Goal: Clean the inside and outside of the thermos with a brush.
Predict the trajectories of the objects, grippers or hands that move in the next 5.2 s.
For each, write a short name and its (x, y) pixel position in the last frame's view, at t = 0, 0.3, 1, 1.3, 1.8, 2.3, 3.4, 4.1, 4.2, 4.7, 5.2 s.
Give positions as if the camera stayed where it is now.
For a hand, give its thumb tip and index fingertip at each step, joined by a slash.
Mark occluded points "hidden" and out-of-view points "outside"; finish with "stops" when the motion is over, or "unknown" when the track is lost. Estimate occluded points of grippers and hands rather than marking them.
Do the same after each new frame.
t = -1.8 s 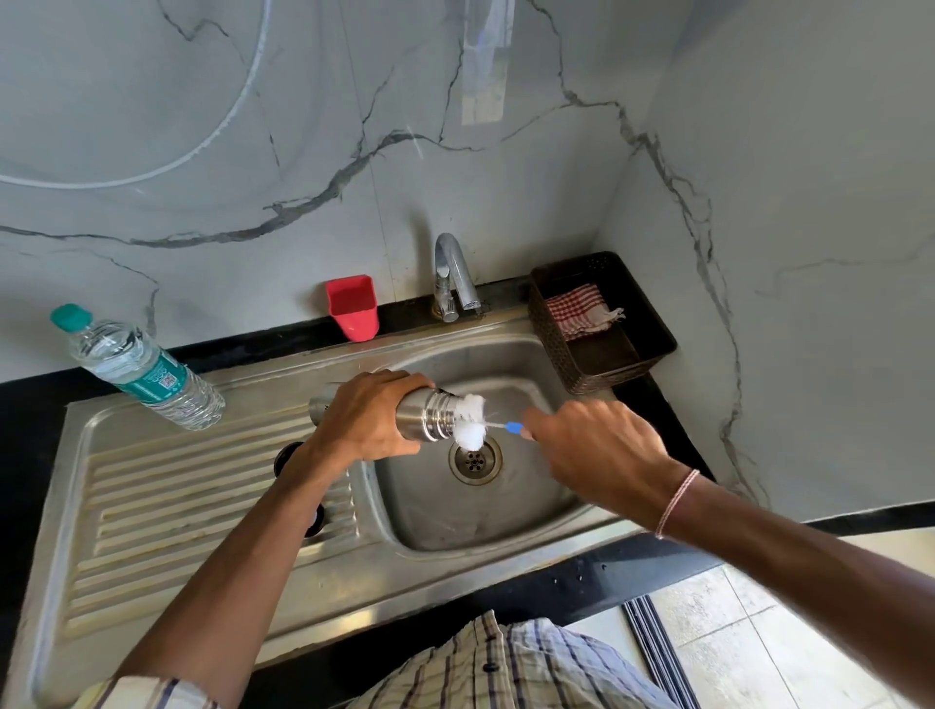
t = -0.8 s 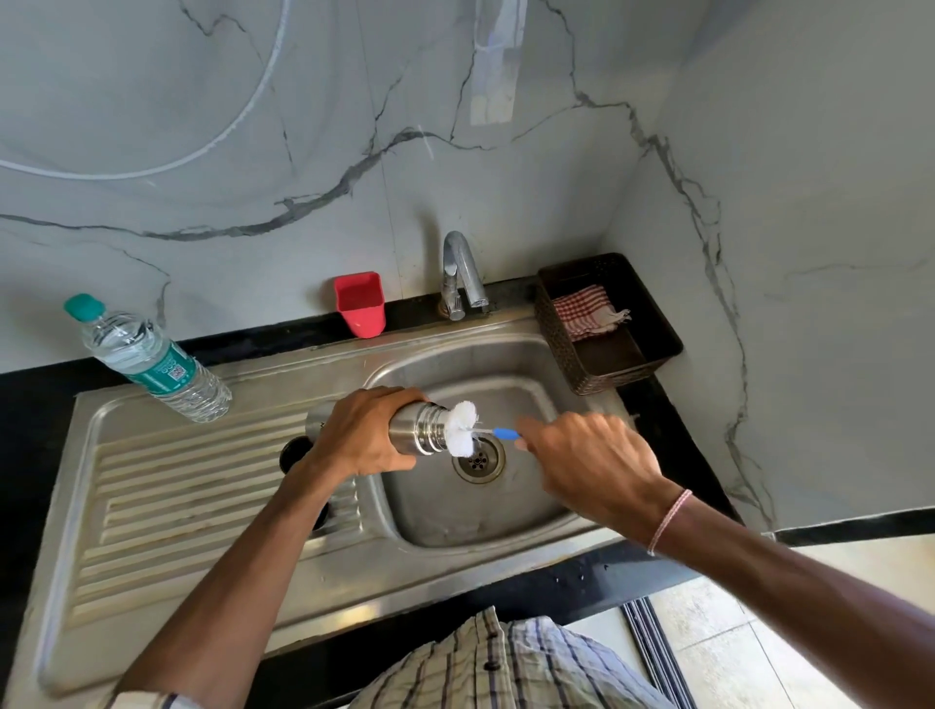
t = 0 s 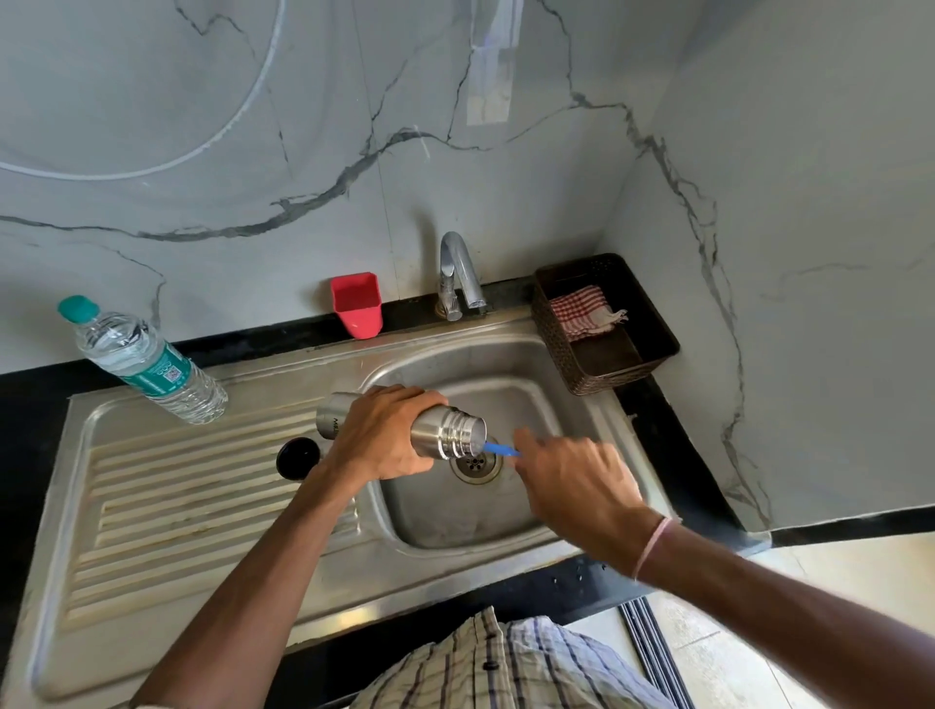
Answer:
stainless steel thermos: (406, 427) (403, 433) (379, 428) (383, 431) (384, 422) (401, 427) (369, 426) (345, 418) (343, 417) (366, 421) (387, 417)
blue and white bottle brush: (488, 447) (483, 450) (478, 430) (475, 431) (473, 422) (482, 440) (483, 432) (485, 414) (485, 412) (469, 433) (471, 431)
left hand: (432, 464)/(443, 406) (431, 469)/(442, 414) (407, 463)/(418, 411) (417, 466)/(423, 415) (418, 456)/(426, 400) (430, 463)/(441, 407) (401, 460)/(409, 407) (380, 448)/(384, 393) (381, 448)/(386, 392) (401, 459)/(412, 403) (416, 456)/(430, 401)
right hand: (528, 454)/(533, 464) (523, 450)/(530, 468) (538, 428)/(546, 436) (526, 433)/(540, 453) (548, 431)/(540, 430) (539, 443)/(519, 440) (539, 430)/(545, 452) (563, 414)/(565, 408) (578, 420)/(571, 412) (521, 426)/(532, 437) (487, 429)/(496, 457)

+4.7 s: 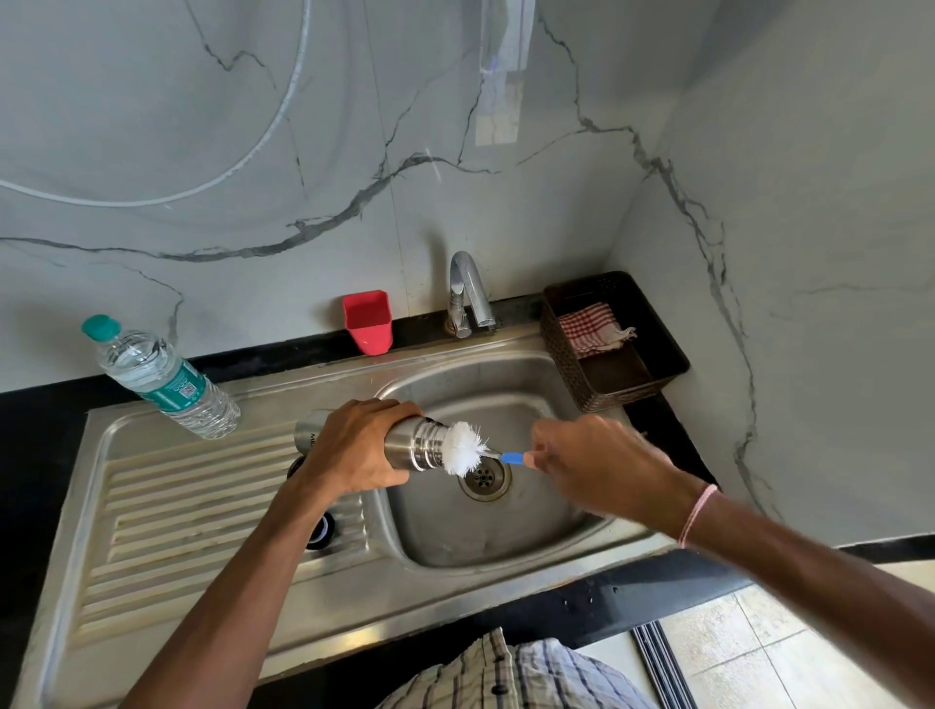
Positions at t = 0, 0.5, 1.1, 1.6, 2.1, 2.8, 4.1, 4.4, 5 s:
stainless steel thermos: (377, 439) (398, 434) (385, 439) (373, 434) (361, 445) (338, 441) (333, 439) (327, 436) (324, 436)
blue and white bottle brush: (479, 452) (481, 450) (487, 451) (512, 450) (502, 426) (510, 452) (521, 425) (526, 414) (532, 404)
left hand: (411, 477)/(422, 420) (426, 474)/(440, 419) (415, 479)/(429, 425) (403, 470)/(416, 413) (397, 469)/(403, 417) (376, 472)/(381, 413) (371, 465)/(379, 411) (364, 464)/(373, 410) (363, 461)/(366, 405)
right hand: (531, 446)/(542, 457) (497, 448)/(505, 476) (525, 453)/(543, 471) (562, 451)/(580, 481) (559, 425)/(574, 424) (553, 445)/(573, 483) (560, 414)/(573, 441) (570, 396)/(574, 412) (580, 389)/(573, 390)

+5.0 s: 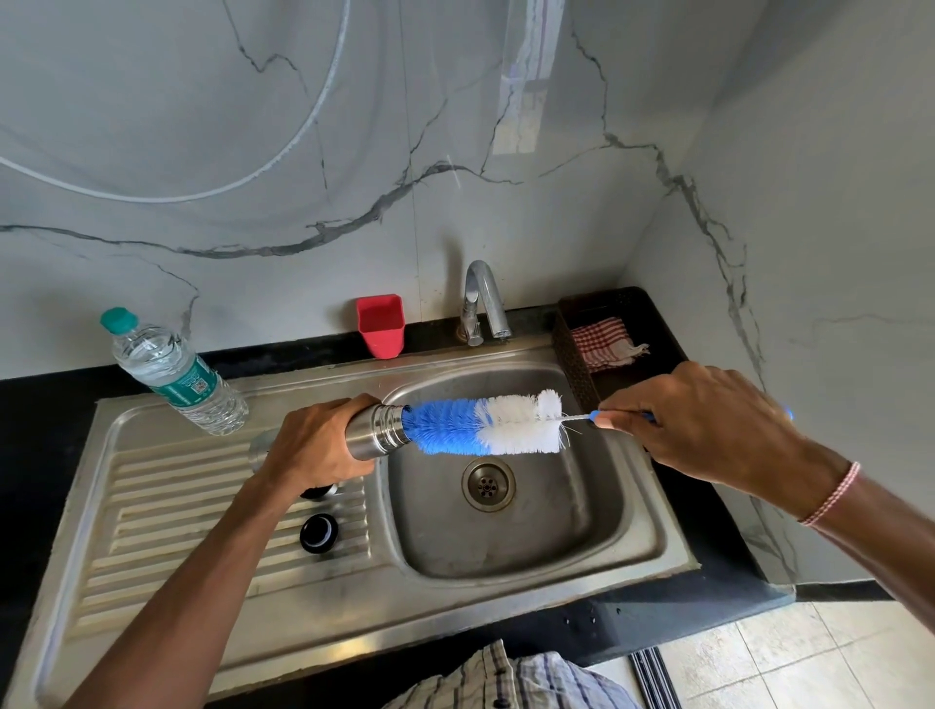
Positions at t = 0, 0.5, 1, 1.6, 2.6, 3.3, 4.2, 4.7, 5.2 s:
stainless steel thermos: (333, 440) (343, 439) (350, 425) (383, 420) (345, 497) (286, 533) (192, 530) (204, 507) (210, 489)
blue and white bottle brush: (549, 421) (543, 404) (523, 375) (531, 397) (467, 433) (435, 448) (414, 438) (400, 435) (406, 411)
left hand: (372, 467)/(377, 410) (383, 460)/(384, 403) (393, 421)/(367, 379) (423, 410)/(396, 373) (393, 489)/(343, 448) (337, 522)/(273, 485) (254, 513)/(173, 488) (263, 495)/(184, 470) (270, 478)/(196, 449)
right hand: (600, 409)/(590, 408) (590, 397)/(628, 402) (586, 407)/(588, 390) (562, 439)/(562, 416) (500, 472)/(495, 463) (474, 484)/(472, 472) (455, 473)/(452, 463) (443, 473)/(441, 462) (451, 447)/(450, 438)

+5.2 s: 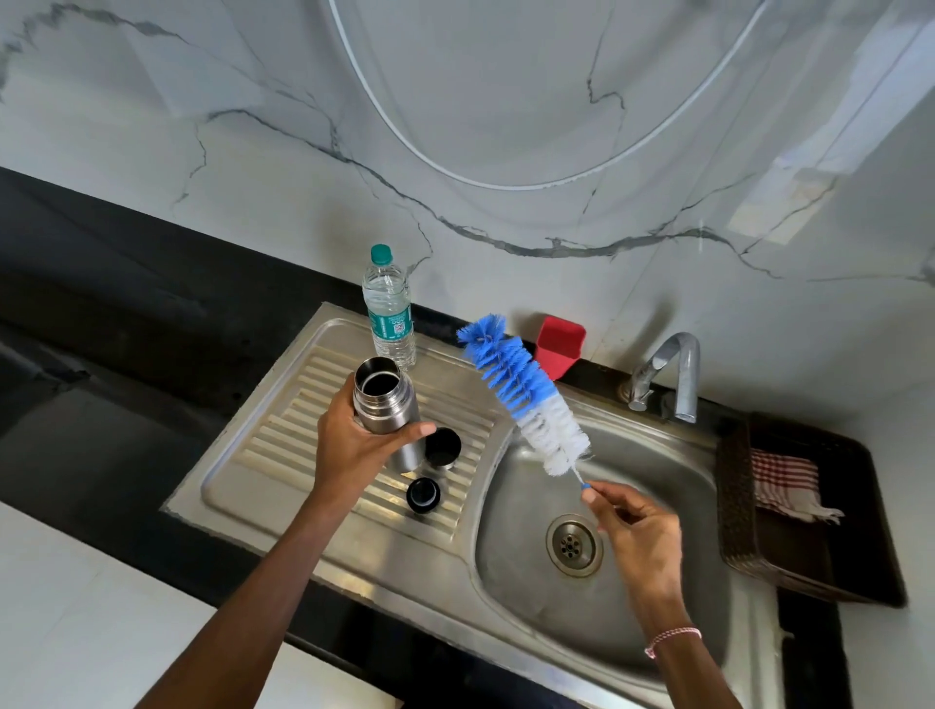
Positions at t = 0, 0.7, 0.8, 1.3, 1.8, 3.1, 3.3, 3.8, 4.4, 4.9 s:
stainless steel thermos: (390, 417) (475, 392) (477, 393) (460, 388) (472, 390) (471, 432) (464, 430) (480, 413) (494, 422) (509, 460)
blue and white bottle brush: (558, 440) (632, 301) (621, 306) (585, 311) (630, 295) (600, 325) (619, 315) (671, 360) (626, 414) (665, 484)
left hand: (434, 433)/(395, 380) (513, 394)/(481, 346) (513, 396)/(483, 350) (495, 391)/(464, 348) (509, 393)/(480, 349) (510, 437)/(479, 390) (503, 432)/(473, 389) (518, 415)/(487, 373) (523, 404)/(496, 373) (550, 433)/(535, 415)
right hand: (584, 496)/(587, 488) (671, 277)/(662, 298) (653, 277)/(644, 296) (605, 290)/(595, 300) (684, 261)/(672, 277) (632, 311)/(617, 322) (660, 295)/(644, 306) (720, 372)/(719, 384) (636, 472)/(639, 475) (687, 545)/(686, 532)

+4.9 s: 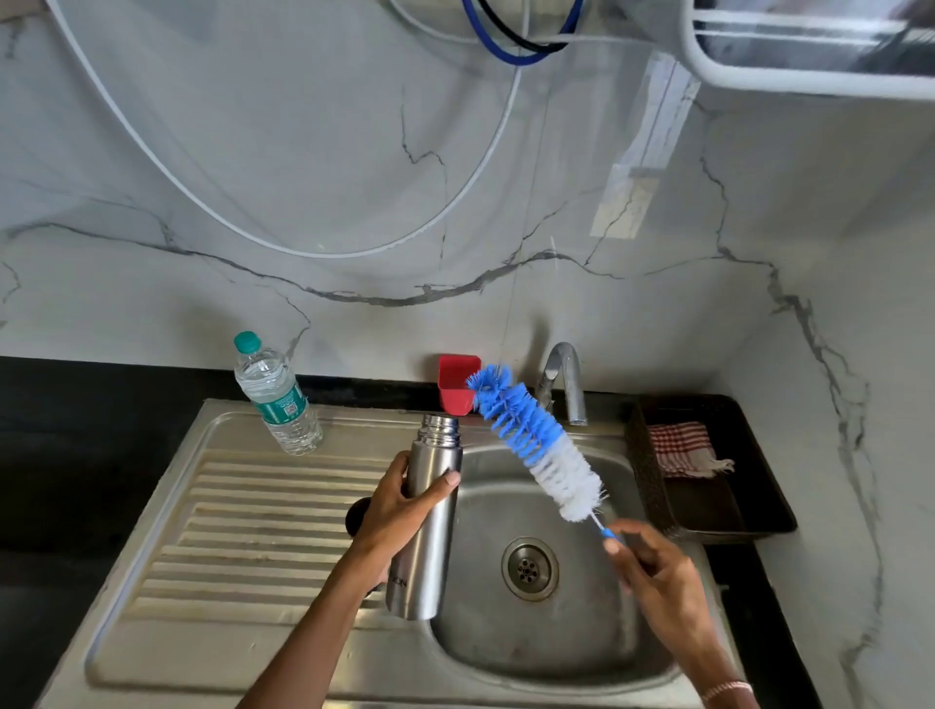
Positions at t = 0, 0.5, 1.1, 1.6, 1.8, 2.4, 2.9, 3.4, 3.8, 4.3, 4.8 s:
stainless steel thermos: (427, 517) (486, 568) (495, 561) (490, 542) (497, 552) (494, 536) (498, 534) (508, 538) (505, 542) (494, 536) (494, 540)
blue and white bottle brush: (577, 491) (616, 534) (607, 518) (635, 522) (601, 504) (617, 494) (618, 480) (604, 479) (588, 478) stops
left hand: (459, 478)/(442, 463) (526, 505)/(515, 484) (549, 533)/(512, 489) (519, 508)/(511, 507) (525, 507)/(516, 505) (522, 518)/(507, 504) (534, 504)/(503, 480) (551, 507)/(528, 479) (546, 509)/(520, 482) (543, 506)/(508, 488) (518, 498)/(513, 494)
right hand: (609, 545)/(606, 532) (664, 537)/(678, 582) (654, 537)/(664, 568) (684, 532)/(690, 561) (655, 512)/(663, 545) (673, 496)/(684, 537) (681, 484)/(692, 521) (658, 485)/(671, 522) (648, 485)/(662, 520) stops

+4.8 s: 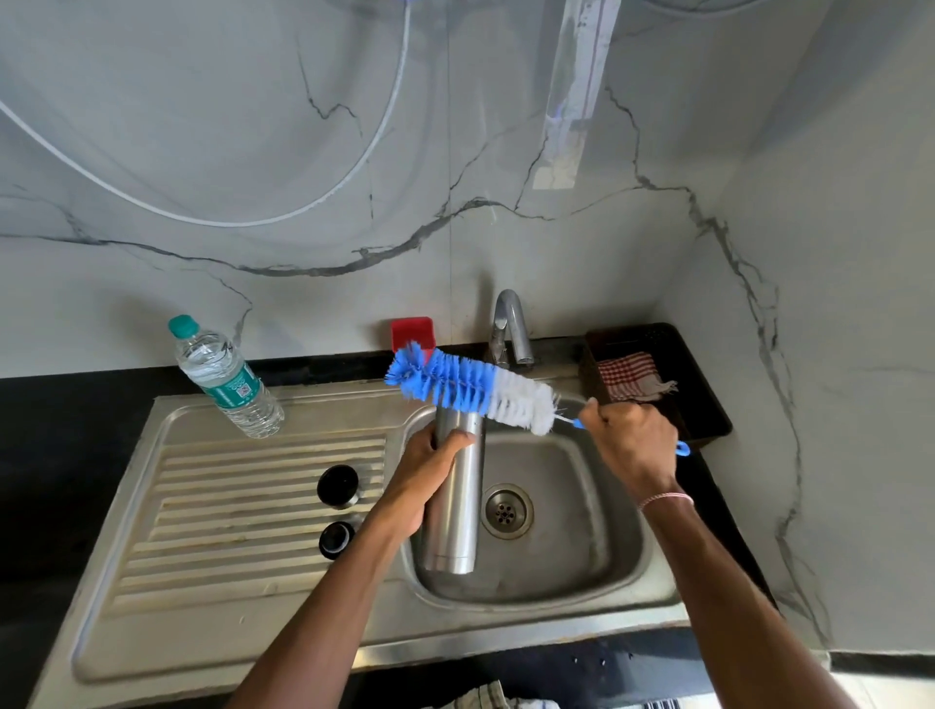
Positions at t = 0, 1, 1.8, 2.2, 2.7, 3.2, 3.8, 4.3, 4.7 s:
stainless steel thermos: (456, 478) (441, 474) (452, 476) (436, 466) (451, 471) (454, 472) (444, 483) (451, 485) (437, 477)
blue and white bottle brush: (541, 408) (560, 414) (535, 408) (563, 420) (557, 412) (561, 402) (582, 421) (574, 420) (589, 426)
left hand: (474, 436)/(470, 434) (474, 449)/(454, 424) (476, 440)/(468, 439) (455, 423)/(452, 424) (484, 424)/(458, 419) (485, 428)/(470, 427) (489, 448)/(460, 428) (482, 438)/(477, 439) (473, 439)/(446, 423)
right hand: (590, 404)/(606, 435) (609, 413)/(623, 448) (589, 404)/(603, 434) (620, 417)/(633, 446) (607, 410)/(610, 436) (619, 414)/(629, 449) (639, 424)/(649, 459) (636, 421)/(648, 459) (651, 440)/(662, 469)

